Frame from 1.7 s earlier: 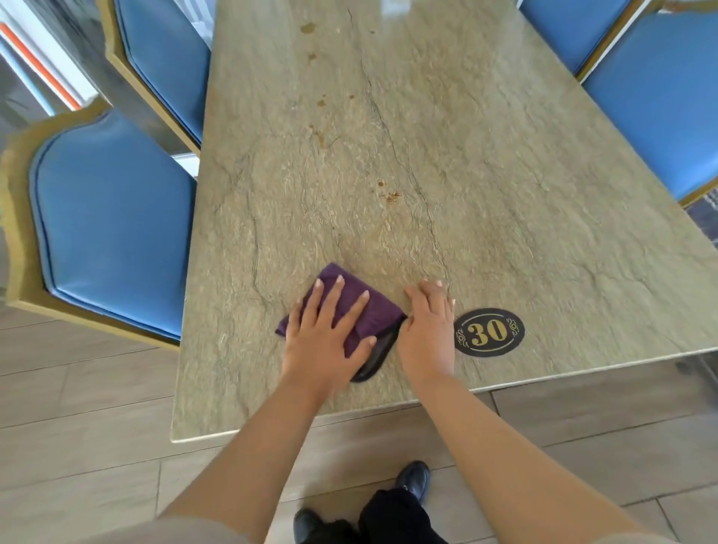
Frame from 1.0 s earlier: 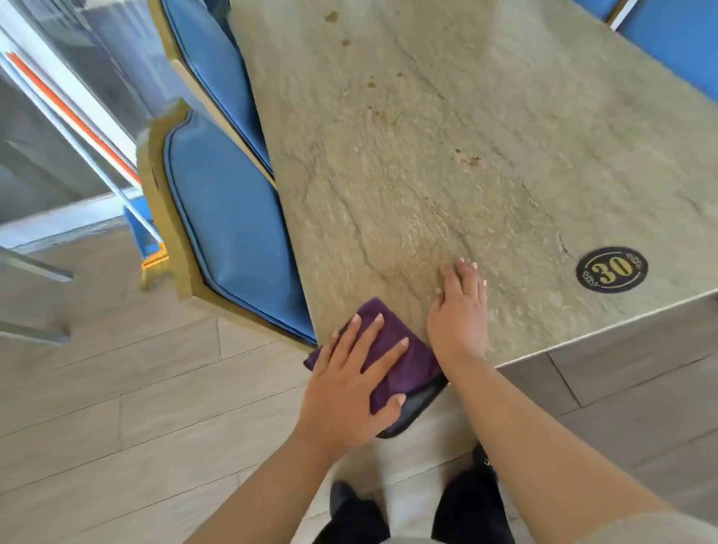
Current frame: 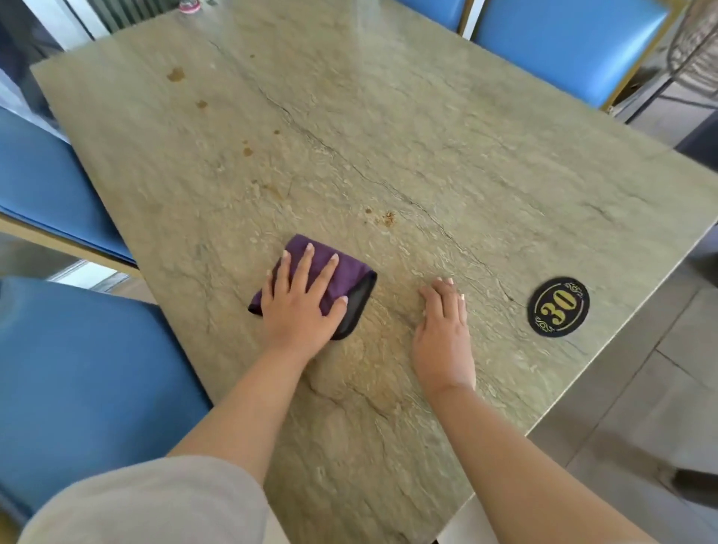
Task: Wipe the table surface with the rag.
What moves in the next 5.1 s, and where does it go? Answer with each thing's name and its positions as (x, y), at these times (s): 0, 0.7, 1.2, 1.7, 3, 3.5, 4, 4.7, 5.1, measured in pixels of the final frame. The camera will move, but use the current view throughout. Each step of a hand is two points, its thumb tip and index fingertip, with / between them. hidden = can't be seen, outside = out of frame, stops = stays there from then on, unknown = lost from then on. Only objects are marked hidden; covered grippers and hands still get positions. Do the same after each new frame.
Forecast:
purple rag with black trim: (315, 286) (365, 309) (391, 338) (337, 216) (428, 196) (371, 232) (332, 174) (346, 117) (277, 119)
left hand: (342, 300)/(333, 261) (376, 337)/(398, 299) (291, 249)/(300, 216) (276, 241)/(289, 203) (292, 168)/(315, 153) (288, 157)/(314, 151) (247, 112)/(268, 105) (248, 116)/(266, 95) (246, 112)/(259, 84)
right hand: (432, 316)/(427, 284) (439, 321)/(438, 289) (354, 315)/(385, 292) (326, 223)/(348, 183) (415, 177)/(452, 177) (360, 223)/(389, 208) (324, 164)/(358, 158) (335, 114)/(353, 97) (276, 125)/(265, 106)

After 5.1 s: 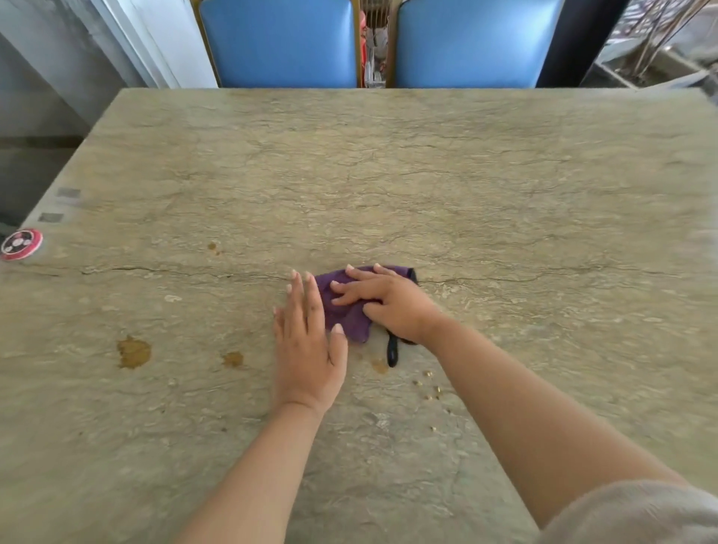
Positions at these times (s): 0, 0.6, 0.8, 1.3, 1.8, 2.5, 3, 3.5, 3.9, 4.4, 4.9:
purple rag with black trim: (363, 299) (380, 391) (488, 325) (400, 392) (325, 329) (286, 323) (264, 242) (266, 296) (216, 280) (135, 266) (73, 287)
left hand: (332, 325)/(307, 279) (326, 324)/(322, 288) (349, 386)/(347, 336) (356, 396)/(350, 342) (227, 338)/(215, 316) (197, 330)/(203, 302) (296, 243)/(295, 216) (286, 318)/(306, 284) (241, 296)/(252, 261) (166, 269)/(168, 238) (102, 291)/(102, 260)
right hand: (370, 306)/(332, 296) (379, 389)/(339, 372) (495, 324)/(471, 284) (411, 400)/(383, 359) (312, 343)/(301, 296) (305, 316)/(277, 297) (364, 293)/(364, 254) (318, 311)/(325, 269) (283, 312)/(296, 272) (268, 304)/(288, 271) (162, 307)/(186, 276)

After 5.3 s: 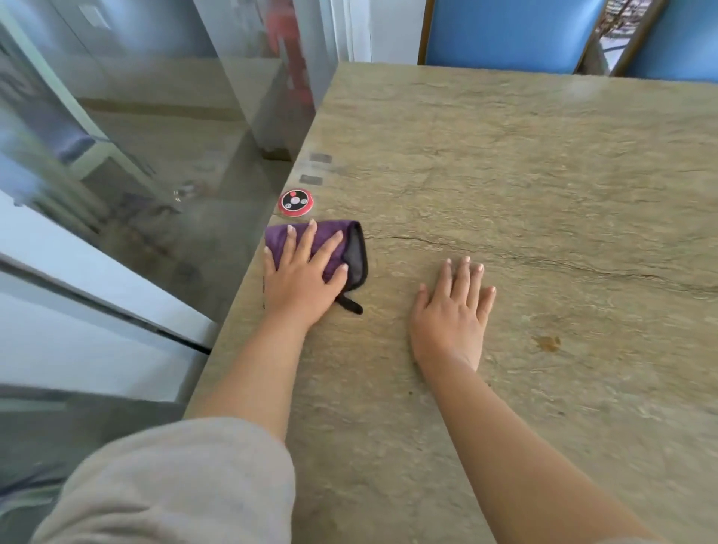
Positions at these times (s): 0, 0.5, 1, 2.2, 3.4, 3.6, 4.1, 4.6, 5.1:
purple rag with black trim: (317, 258) (334, 343) (365, 380) (371, 313) (302, 492) (372, 470) (426, 492) (593, 450) (643, 338)
left hand: (342, 268)/(337, 237) (366, 350)/(356, 305) (389, 404)/(391, 352) (303, 427)/(250, 382) (220, 461)/(225, 410) (312, 415)/(316, 374) (387, 386)/(362, 366) (492, 375)/(473, 340) (512, 392)/(491, 340)
right hand: (428, 285)/(456, 259) (456, 303)/(456, 278) (490, 342)/(486, 304) (331, 329)/(349, 283) outside/(248, 492) (360, 499)/(329, 450) (418, 540)/(387, 483) (551, 471)/(540, 410) (614, 338)/(622, 300)

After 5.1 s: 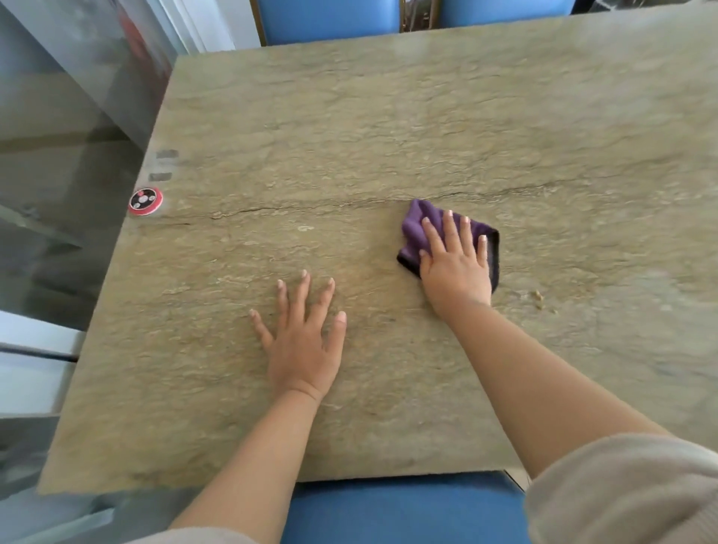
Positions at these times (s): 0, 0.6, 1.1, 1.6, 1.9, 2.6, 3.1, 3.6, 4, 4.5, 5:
purple rag with black trim: (449, 245) (433, 345) (429, 408) (451, 365) (447, 241) (542, 299) (540, 337) (435, 359) (416, 392) (513, 322) (527, 267)
left hand: (337, 312)/(327, 277) (329, 314)/(335, 285) (384, 324)/(377, 290) (388, 294)/(390, 266) (404, 284)/(387, 249) (412, 291)/(388, 251) (407, 321)/(396, 283) (376, 324)/(368, 277) (370, 321)/(365, 274) (444, 304)/(443, 269) (566, 286)/(565, 260)
right hand: (427, 250)/(431, 219) (415, 366)/(403, 322) (423, 451)/(394, 402) (423, 395)/(409, 337) (417, 252)/(414, 219) (548, 312)/(511, 280) (572, 350)/(526, 323) (446, 382)/(401, 370) (420, 417)/(368, 401) (512, 339)/(490, 307) outside

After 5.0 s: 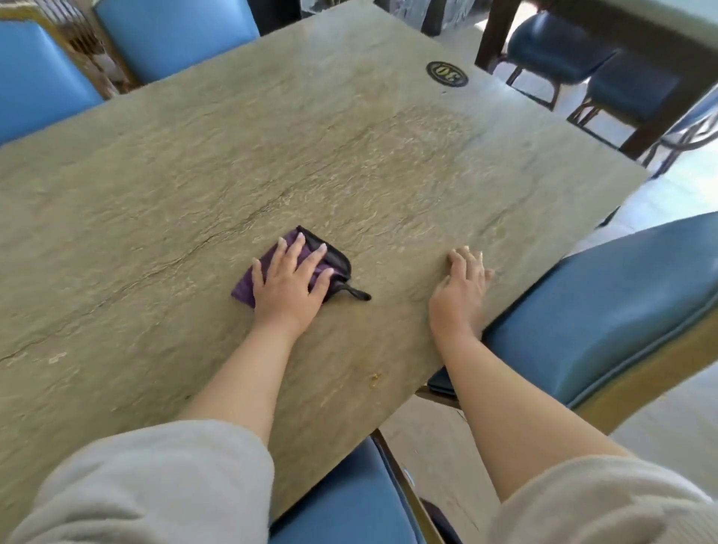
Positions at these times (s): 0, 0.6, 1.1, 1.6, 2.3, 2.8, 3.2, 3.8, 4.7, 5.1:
purple rag with black trim: (294, 270) (322, 252) (287, 362) (368, 372) (366, 377) (355, 248) (377, 321) (425, 256) (425, 252) (438, 297)
left hand: (327, 271)/(322, 248) (351, 254)/(352, 237) (311, 381)/(326, 349) (385, 403)/(416, 368) (381, 408)/(413, 370) (381, 262)/(389, 235) (332, 311)/(345, 270) (327, 304)/(309, 267) stops
right hand: (455, 279)/(455, 254) (456, 276)/(458, 250) (456, 317)/(453, 281) (453, 327)/(450, 293) (461, 320)/(448, 291) (455, 293)/(451, 266) (380, 304)/(388, 277) (391, 249)/(406, 224) (401, 250)/(411, 219) (427, 305)/(423, 271)

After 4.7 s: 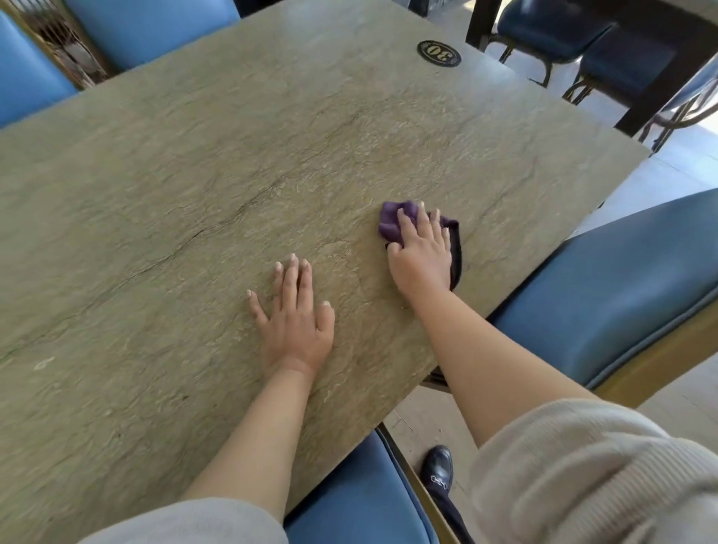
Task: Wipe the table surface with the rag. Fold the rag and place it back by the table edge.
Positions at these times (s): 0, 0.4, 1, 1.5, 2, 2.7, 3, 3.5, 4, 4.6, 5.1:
purple rag with black trim: (421, 241) (438, 287) (403, 327) (465, 184) (394, 233) (508, 237) (525, 173) (545, 147) (664, 197) outside (638, 95)
left hand: (320, 302)/(302, 263) (317, 299)/(300, 262) (335, 280)/(321, 263) (374, 254)/(344, 230) (358, 257)/(333, 229) (438, 181)/(409, 175) (467, 169)/(438, 162) (478, 176)/(441, 162) (612, 148)/(564, 166) outside (609, 68)/(600, 76)
right hand: (396, 241)/(405, 207) (426, 297)/(421, 261) (393, 329)/(374, 295) (454, 185)/(442, 155) (387, 246)/(355, 222) (527, 256)/(492, 254) (526, 203)/(495, 185) (535, 166)/(513, 143) (661, 197)/(633, 201) outside (658, 73)/(626, 78)

